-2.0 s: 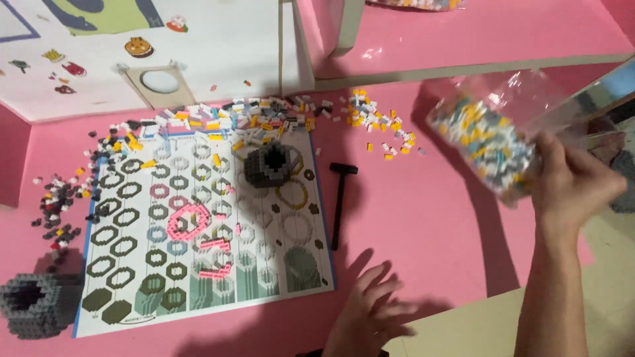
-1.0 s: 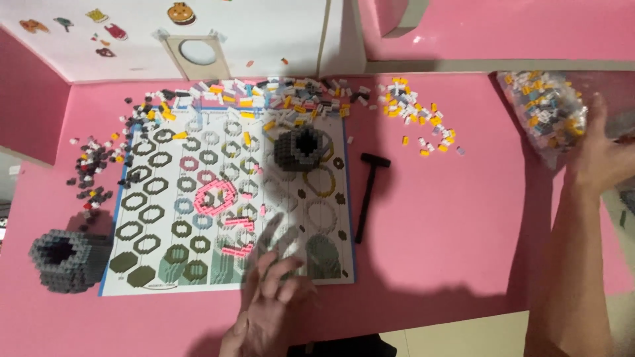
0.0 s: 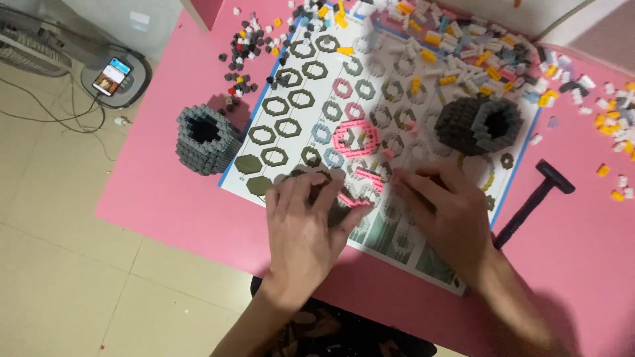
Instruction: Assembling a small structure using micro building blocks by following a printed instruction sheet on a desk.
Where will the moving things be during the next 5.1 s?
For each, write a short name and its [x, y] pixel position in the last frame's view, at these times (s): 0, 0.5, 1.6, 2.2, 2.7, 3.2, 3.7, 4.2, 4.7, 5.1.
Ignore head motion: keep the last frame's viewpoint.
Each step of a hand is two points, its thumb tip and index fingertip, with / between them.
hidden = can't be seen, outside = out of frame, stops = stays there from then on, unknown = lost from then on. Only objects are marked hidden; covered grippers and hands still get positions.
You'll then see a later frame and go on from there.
curved pink block segment: [353, 201] [344, 204] [364, 226] [364, 227] [376, 212] [375, 222] [370, 228] [355, 209] [355, 210] [359, 201]
small pink brick: [395, 179] [400, 185] [386, 217] [391, 217] [404, 214] [400, 212] [390, 216] [390, 213] [384, 218] [385, 217]
left hand: [373, 206]/[344, 179] [326, 209]/[350, 204] [370, 233]/[357, 182] [383, 235]/[359, 190] [373, 212]/[370, 198] [375, 216]/[379, 203] [379, 236]/[377, 212] [367, 222]/[370, 213] [351, 214]/[356, 214] [351, 222]/[358, 212]
right hand: [397, 183]/[400, 172] [404, 191]/[405, 184] [389, 228]/[385, 212] [389, 224]/[391, 210] [397, 219]/[405, 202] [399, 218]/[403, 202] [395, 222]/[393, 209] [398, 221]/[400, 213] [392, 232]/[392, 223] [391, 230]/[396, 207]

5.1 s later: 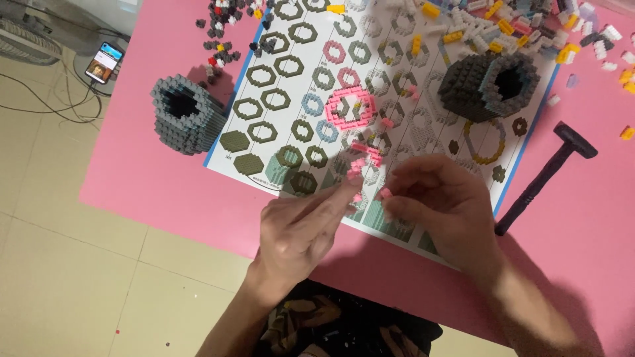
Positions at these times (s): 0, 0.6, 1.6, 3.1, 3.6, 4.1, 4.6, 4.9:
curved pink block segment: [355, 177] [364, 164] [347, 165] [353, 172] [350, 167] [354, 167] [356, 169] [358, 172]
small pink brick: [385, 193] [388, 188] [381, 184] [379, 183] [381, 179] [386, 183] [384, 184] [377, 186]
left hand: [345, 198]/[351, 186] [359, 185]/[351, 163] [349, 180]/[342, 161] [362, 186]/[358, 168] [358, 179]/[356, 164] [359, 181]/[353, 166] [361, 182]/[355, 166] [364, 187]/[357, 170]
right hand: [389, 206]/[395, 180] [387, 201]/[389, 184] [384, 195]/[381, 175] [386, 192]/[386, 178] [386, 188]/[385, 166] [384, 192]/[385, 178] [384, 194]/[377, 163] [383, 196]/[379, 177]

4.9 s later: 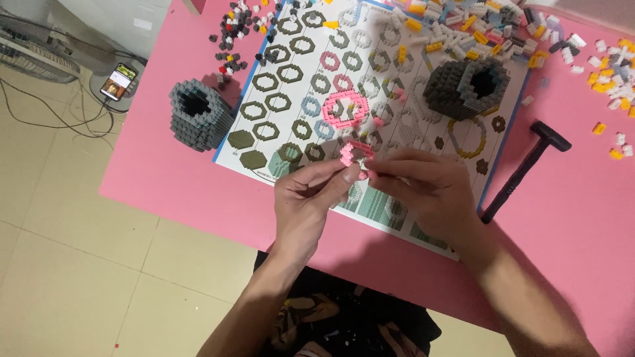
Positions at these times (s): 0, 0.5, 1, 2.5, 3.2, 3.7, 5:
left hand: [356, 173]/[350, 159] [355, 175]/[350, 161] [356, 177]/[351, 163] [358, 175]/[354, 163] [352, 169]/[352, 153] [359, 169]/[361, 162] [370, 170]/[371, 165]

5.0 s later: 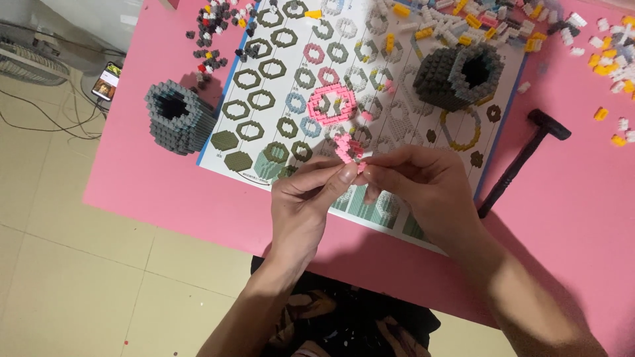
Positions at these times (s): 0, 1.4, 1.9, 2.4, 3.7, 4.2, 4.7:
curved pink block segment: [346, 156] [346, 162] [352, 150] [348, 169] [348, 169] [347, 187] [325, 175]
small pink brick: [362, 167] [361, 170] [365, 161] [360, 178] [357, 180] [368, 179] [377, 178]
left hand: [356, 171]/[357, 164] [356, 175]/[357, 167] [356, 165]/[360, 161] [348, 184]/[336, 191] [351, 191]/[338, 162] [328, 185]/[332, 176] [316, 185]/[326, 178]
right hand: [370, 172]/[364, 165] [365, 175]/[363, 173] [371, 168]/[367, 161] [356, 188]/[370, 184] [358, 188]/[353, 179] [367, 187]/[366, 178] [378, 188]/[378, 176]

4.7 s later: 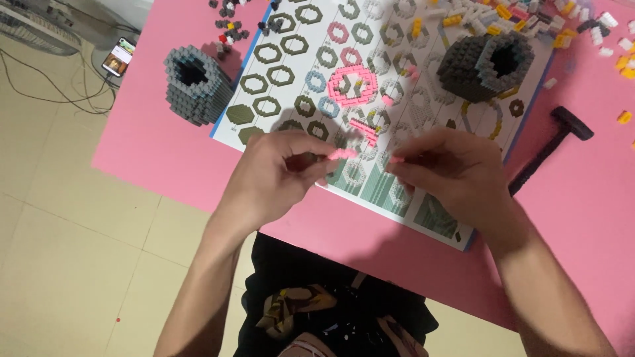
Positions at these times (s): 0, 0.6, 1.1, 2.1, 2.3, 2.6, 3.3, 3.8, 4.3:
curved pink block segment: [342, 155] [348, 144] [353, 148] [364, 153] [365, 153] [366, 154] stops
small pink brick: [396, 160] [397, 157] [388, 171] [392, 162] stops
left hand: [333, 163]/[343, 157] [350, 162]/[350, 147] [363, 164]/[365, 159] [375, 168]/[376, 157] [377, 168]/[376, 156] [380, 169]/[377, 160] [379, 171]/[377, 159] [380, 170]/[381, 166] [379, 174]/[376, 155]

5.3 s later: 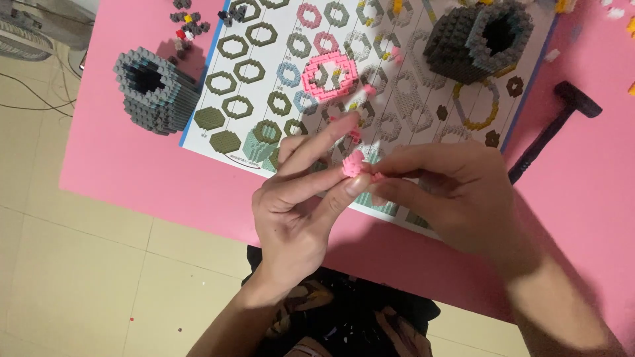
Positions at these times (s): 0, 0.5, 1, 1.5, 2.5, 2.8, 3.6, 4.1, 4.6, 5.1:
curved pink block segment: [355, 168] [358, 169] [331, 185] [308, 154] [311, 155] [318, 161] [315, 161] [312, 160] [300, 160] [315, 147]
second pink block segment: [353, 133] [353, 133] [353, 133] [353, 133] [362, 146] [360, 166] [346, 161] [347, 181] hidden hidden
small pink brick: [377, 178] [378, 177] [347, 195] hidden hidden hidden hidden hidden hidden hidden
small pink brick: [369, 89] [369, 89] [369, 89] [369, 89] [369, 89] [369, 89] [369, 89] [369, 89] [369, 89] [359, 126]
left hand: [362, 180]/[365, 165] [364, 184]/[365, 164] [335, 188]/[342, 187] [303, 143]/[307, 142] [335, 170]/[310, 139] [339, 178]/[322, 138] [343, 190]/[321, 130] [335, 181]/[312, 144] [309, 166]/[304, 148] [306, 157]/[320, 143]
right hand: [377, 190]/[374, 171] [376, 186]/[374, 174] [347, 201]/[343, 200] [342, 160]/[358, 129] [377, 144]/[379, 135] [365, 150]/[356, 134] [347, 188]/[349, 144] [346, 202]/[342, 167] [379, 119]/[376, 94] [356, 132]/[360, 123]

